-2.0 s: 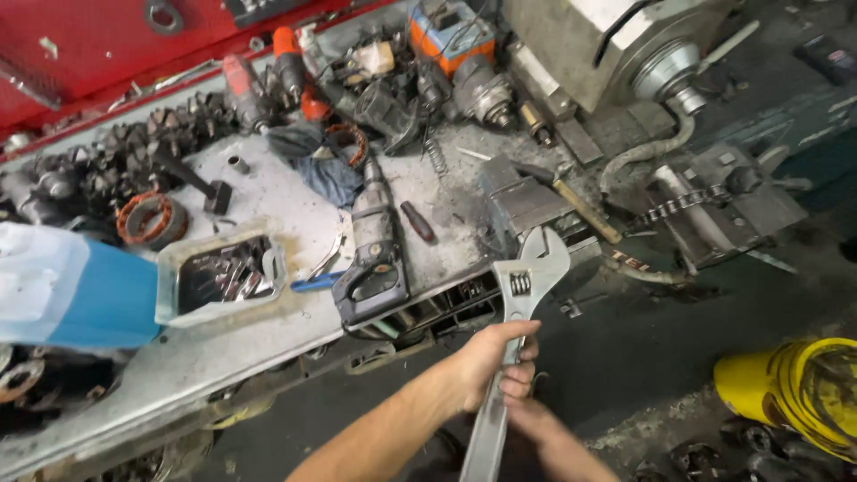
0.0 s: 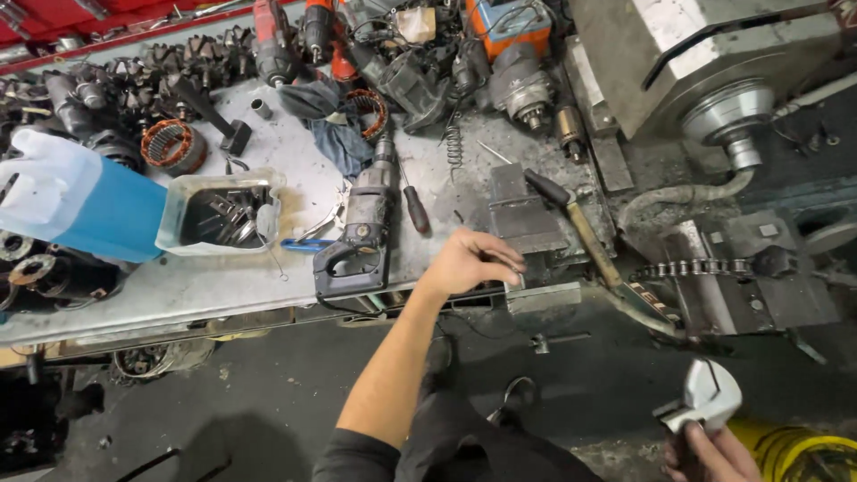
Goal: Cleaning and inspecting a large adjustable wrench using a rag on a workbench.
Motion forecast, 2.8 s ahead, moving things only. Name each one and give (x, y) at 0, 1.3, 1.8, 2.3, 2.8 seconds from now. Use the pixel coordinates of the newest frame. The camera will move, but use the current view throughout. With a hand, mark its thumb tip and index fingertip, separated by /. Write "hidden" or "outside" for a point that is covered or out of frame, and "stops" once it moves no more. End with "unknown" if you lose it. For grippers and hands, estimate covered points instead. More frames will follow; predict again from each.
large silver adjustable wrench: (700, 435) (557, 409) (606, 396) (626, 385) (563, 435)
small metal piece: (520, 280) (498, 265) (519, 257) (514, 270) (510, 275)
left hand: (515, 278)/(518, 261) (489, 264)/(501, 261) (512, 270)/(520, 251) (508, 265)/(498, 281) (505, 276)/(504, 282)
right hand: (696, 433)/(687, 412) (559, 385)/(553, 375) (600, 362)/(594, 353) (609, 351)/(606, 345) (561, 407)/(560, 395)

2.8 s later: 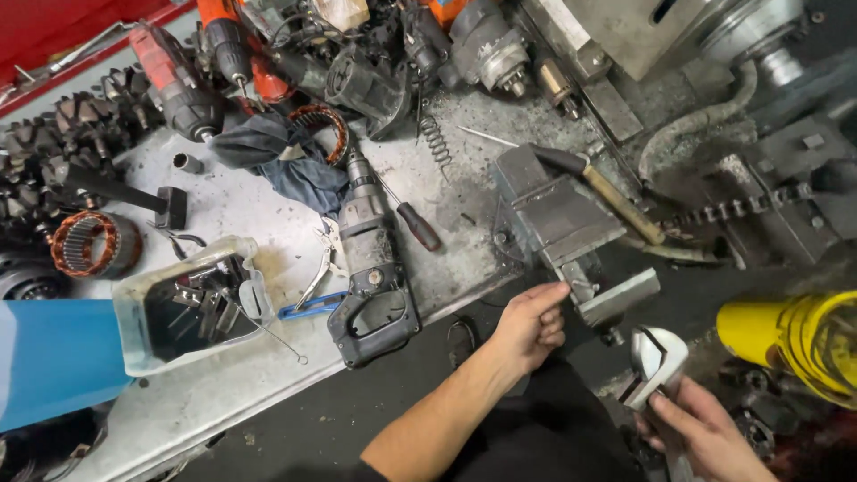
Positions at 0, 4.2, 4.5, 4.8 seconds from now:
large silver adjustable wrench: (667, 426) hidden (635, 467) outside
left hand: (563, 289)/(561, 294) (500, 395)/(488, 383) outside/(612, 479) outside

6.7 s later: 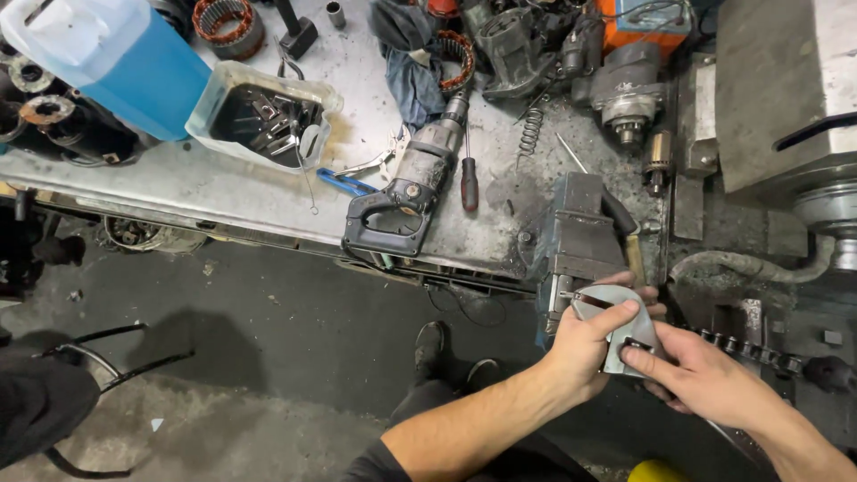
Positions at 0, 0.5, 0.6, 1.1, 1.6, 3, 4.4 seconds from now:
large silver adjustable wrench: (663, 379) (668, 377) (669, 377) (672, 377) (672, 377) (677, 374) (698, 382)

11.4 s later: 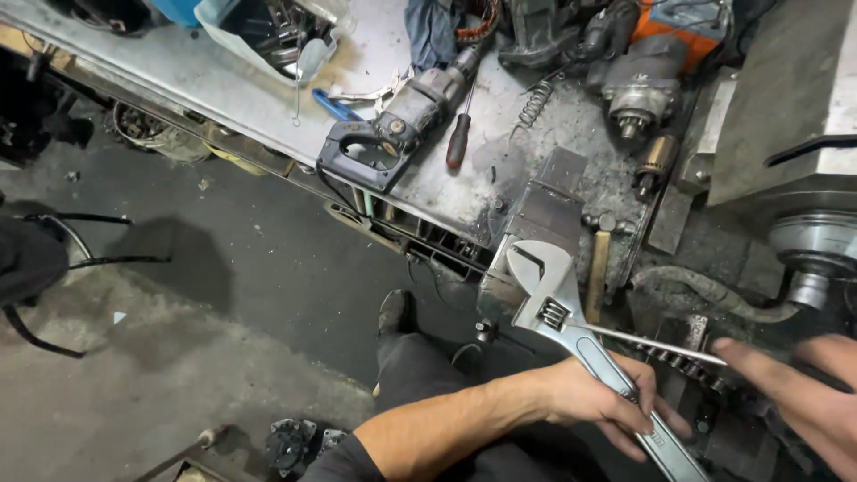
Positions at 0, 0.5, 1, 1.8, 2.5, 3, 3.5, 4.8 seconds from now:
large silver adjustable wrench: (604, 366) (601, 363) (603, 368) (610, 369) (559, 315) (606, 371) (590, 371) (529, 357)
long black-handled screwdriver: hidden hidden (666, 337) (724, 381) (719, 377) (715, 374) (752, 297) (558, 166)
left hand: (646, 426)/(638, 415) (641, 420)/(631, 409) (642, 424)/(634, 414) (645, 423)/(638, 413) (640, 418)/(646, 406) (641, 422)/(635, 414) (625, 423)/(630, 416) (563, 372)/(535, 385)

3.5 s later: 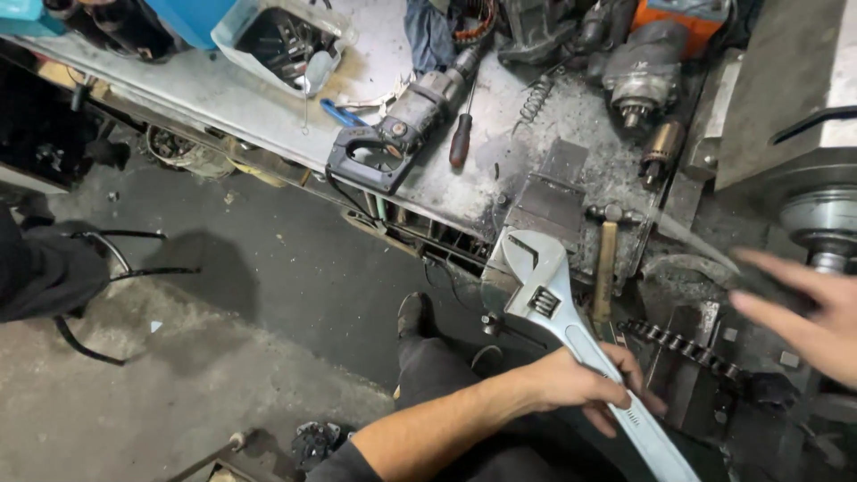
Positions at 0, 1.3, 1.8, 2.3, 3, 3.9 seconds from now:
large silver adjustable wrench: (592, 357) (528, 345) (483, 334) (412, 284) (360, 242) (397, 136)
long black-handled screwdriver: (737, 269) (543, 154) (543, 154) hidden hidden hidden
left hand: (628, 408)/(633, 401) (562, 358)/(534, 372) (518, 347)/(476, 354) (431, 293)/(403, 290) (246, 237)/(279, 211) (316, 102)/(322, 81)

